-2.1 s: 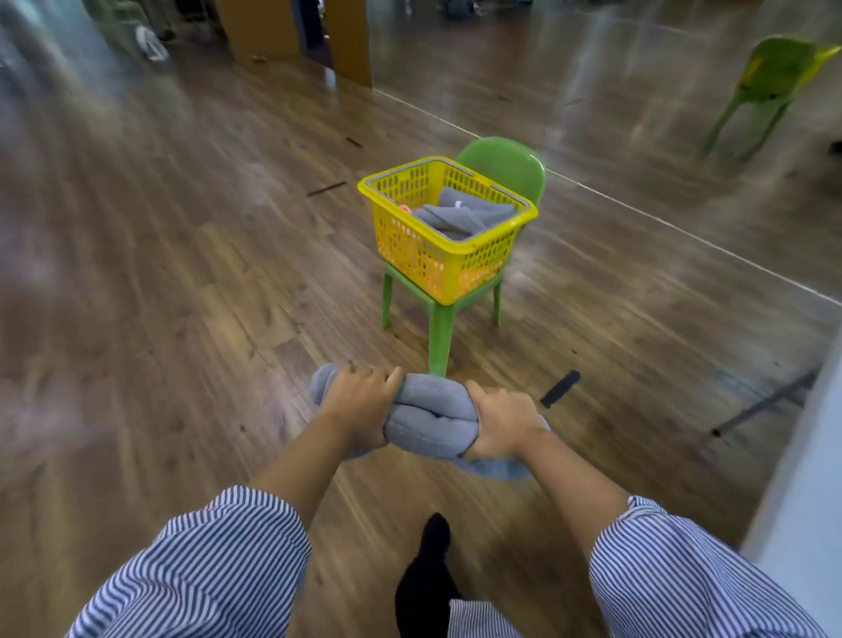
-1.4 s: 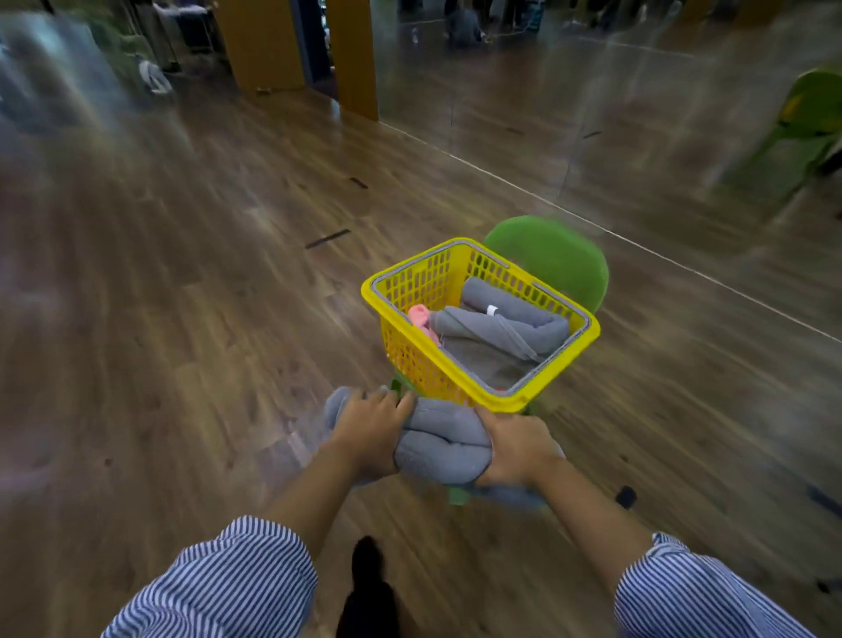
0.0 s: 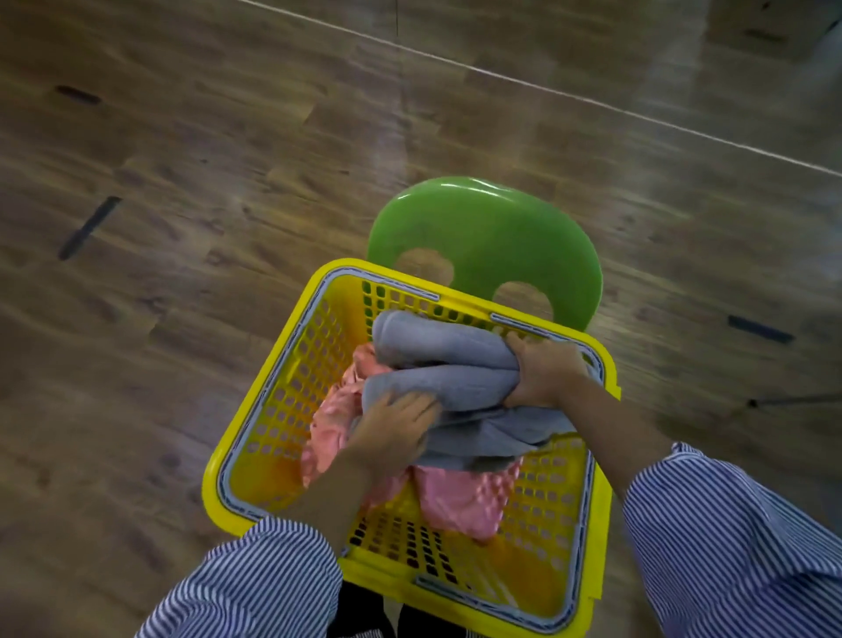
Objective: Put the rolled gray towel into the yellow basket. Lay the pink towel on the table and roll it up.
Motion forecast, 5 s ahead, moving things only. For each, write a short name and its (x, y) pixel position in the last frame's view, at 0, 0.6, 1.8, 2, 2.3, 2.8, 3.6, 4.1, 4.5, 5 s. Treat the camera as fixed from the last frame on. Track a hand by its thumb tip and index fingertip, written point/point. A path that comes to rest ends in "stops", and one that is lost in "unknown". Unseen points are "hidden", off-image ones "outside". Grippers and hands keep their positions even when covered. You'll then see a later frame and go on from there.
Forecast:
rolled gray towel: (460, 370) (465, 375) (464, 375) (466, 376) stops
pink towel: (466, 500) (466, 500) (466, 500) (466, 500) (466, 500) (466, 500) (466, 500) (460, 516) (458, 503) (464, 507)
left hand: (425, 436)/(435, 406) (434, 465)/(459, 436) (400, 486)/(396, 463) (434, 455)/(409, 383) (425, 422)/(421, 379) (421, 426)/(412, 371) (421, 545)/(453, 509) (439, 508)/(463, 503) (465, 437)/(501, 420) (482, 426)/(518, 414)
right hand: (500, 401)/(507, 344) (498, 397)/(507, 344) (496, 410)/(509, 342) (495, 410)/(508, 337) (500, 406)/(507, 341) (492, 401)/(514, 331) (471, 494)/(513, 471) (469, 468)/(480, 459) (486, 493)/(490, 495) (503, 503)/(504, 494)

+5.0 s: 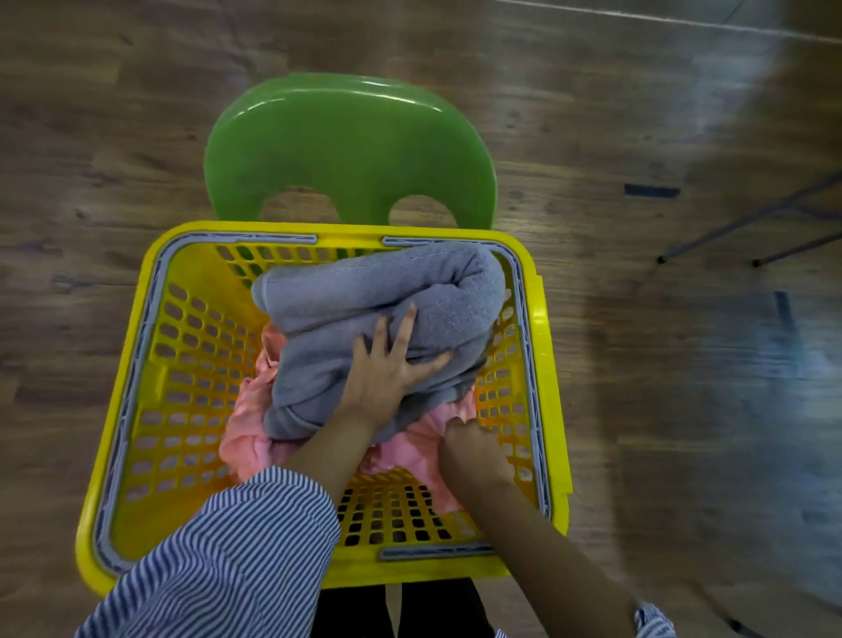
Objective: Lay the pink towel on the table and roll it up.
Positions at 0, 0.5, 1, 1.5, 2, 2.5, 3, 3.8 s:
rolled gray towel: (384, 313) (386, 314) (384, 321) (359, 343) hidden hidden hidden hidden
pink towel: (421, 454) (446, 451) (517, 463) (502, 535) hidden hidden (317, 556) (330, 533)
left hand: (414, 364)/(447, 337) (412, 347)/(444, 336) (402, 360)/(412, 331) (308, 405)/(346, 327) (264, 258)/(253, 118) unknown
right hand: (458, 434)/(458, 424) (482, 432)/(496, 446) (607, 406)/(616, 439) (559, 376)/(581, 407) unknown

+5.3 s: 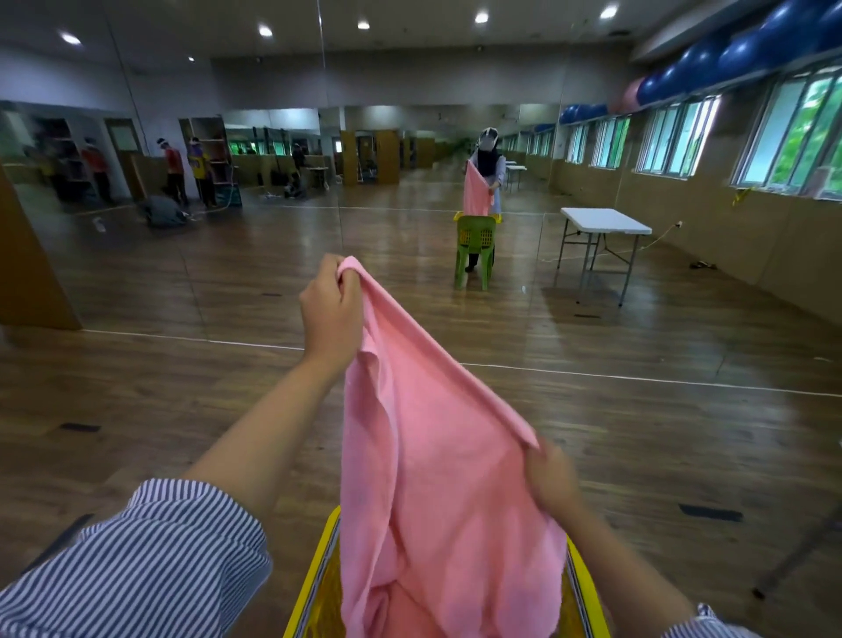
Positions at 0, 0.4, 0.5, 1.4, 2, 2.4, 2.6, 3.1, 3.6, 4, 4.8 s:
pink towel: (445, 493) (478, 470) (485, 462) (621, 528) outside outside outside outside outside outside outside
left hand: (338, 272)/(351, 282) (330, 256)/(338, 273) (325, 261)/(329, 282) (631, 299)/(630, 319) outside outside outside outside outside outside outside
right hand: (529, 431)/(520, 432) (598, 312)/(594, 335) (618, 320)/(615, 347) outside outside outside outside outside outside outside outside

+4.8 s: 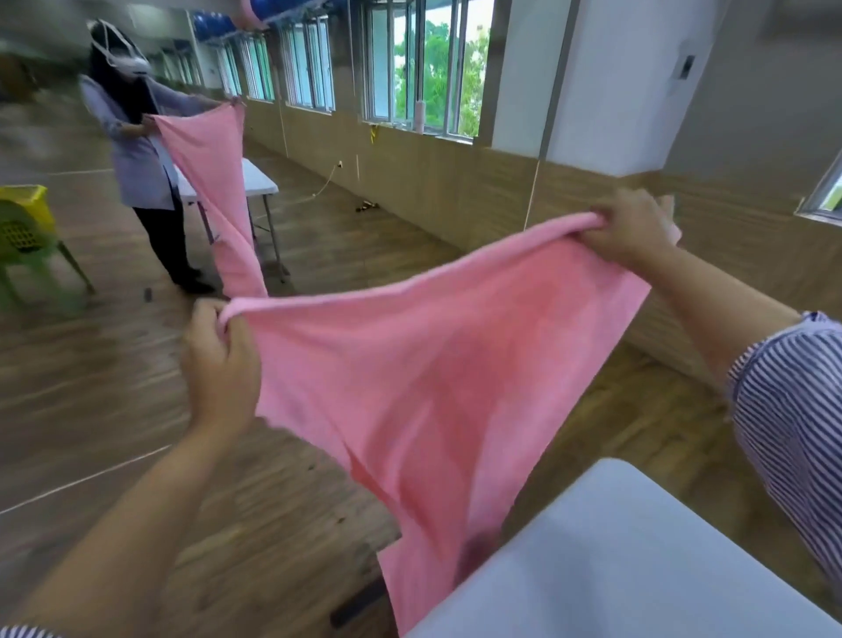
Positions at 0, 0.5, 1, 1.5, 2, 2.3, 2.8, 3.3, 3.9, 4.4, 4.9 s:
pink towel: (447, 381) (562, 610) (507, 559) (458, 456) outside outside outside outside hidden hidden hidden
left hand: (241, 337)/(249, 345) outside (390, 575)/(376, 594) (334, 424)/(339, 433) outside outside outside unknown
right hand: (578, 238)/(593, 242) (757, 508)/(737, 511) (682, 421)/(659, 417) (646, 306)/(631, 300) (803, 606)/(835, 616) outside outside outside unknown

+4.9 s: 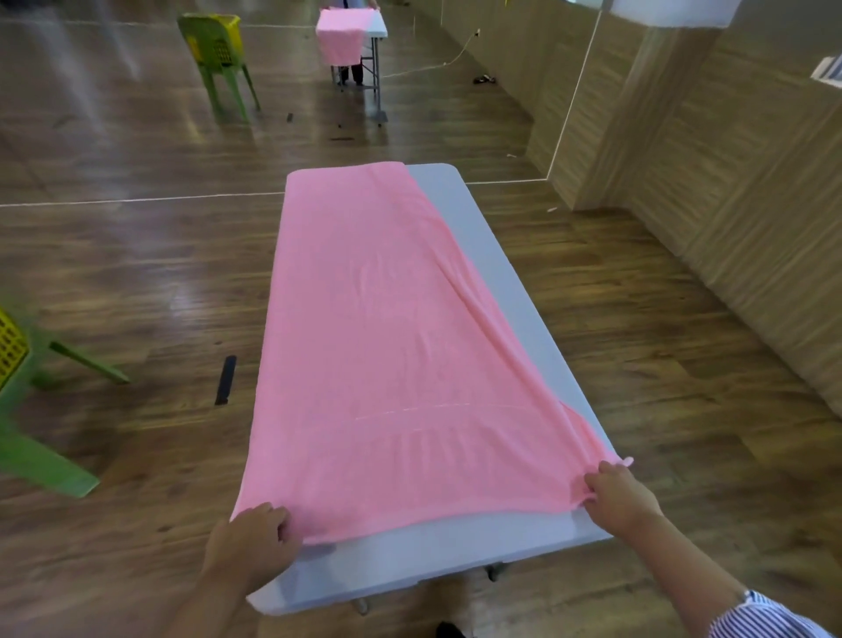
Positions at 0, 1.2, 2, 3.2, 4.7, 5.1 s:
pink towel: (388, 349) (558, 360) (558, 360) (558, 360) (376, 202) (381, 187)
left hand: (293, 529)/(273, 540) (812, 465)/(801, 434) (745, 277)/(733, 265) (482, 187)/(469, 187) (412, 197)/(408, 196) (401, 181)/(389, 179)
right hand: (592, 493)/(590, 480) outside (802, 288)/(798, 285) (505, 167)/(499, 168) (392, 168)/(389, 172) (383, 161)/(379, 160)

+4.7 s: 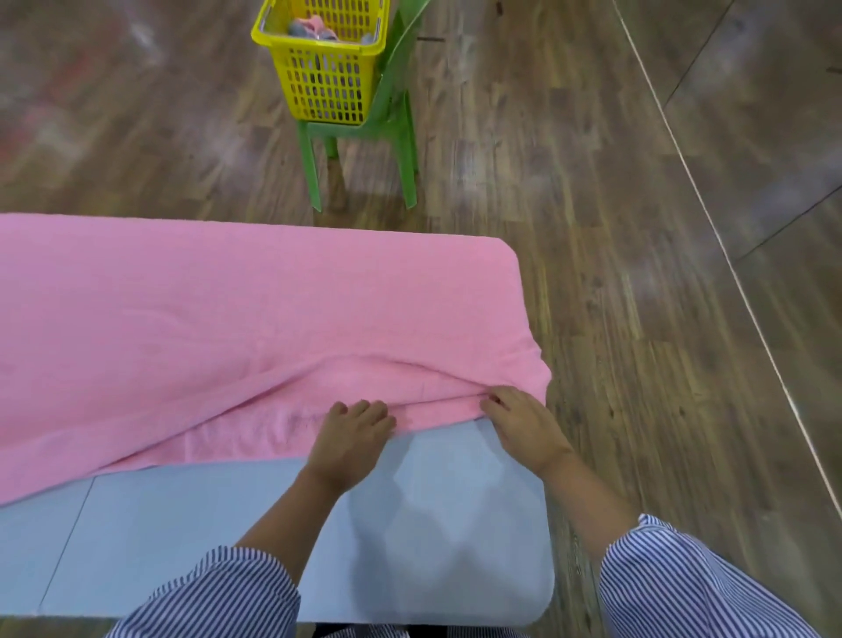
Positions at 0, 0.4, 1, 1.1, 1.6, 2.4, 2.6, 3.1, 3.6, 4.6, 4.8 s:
pink towel: (263, 335) (267, 340) (275, 340) (270, 343) (248, 380) (201, 501) (175, 539) (322, 314) (322, 314) outside outside
left hand: (368, 443)/(377, 435) (391, 417)/(383, 387) (386, 443)/(392, 432) (380, 446)/(390, 443) (391, 527)/(388, 526) outside outside outside outside outside outside
right hand: (500, 421)/(489, 413) (500, 393)/(498, 384) (521, 436)/(509, 415) (523, 435)/(509, 415) (554, 527)/(526, 499) outside outside outside outside outside outside

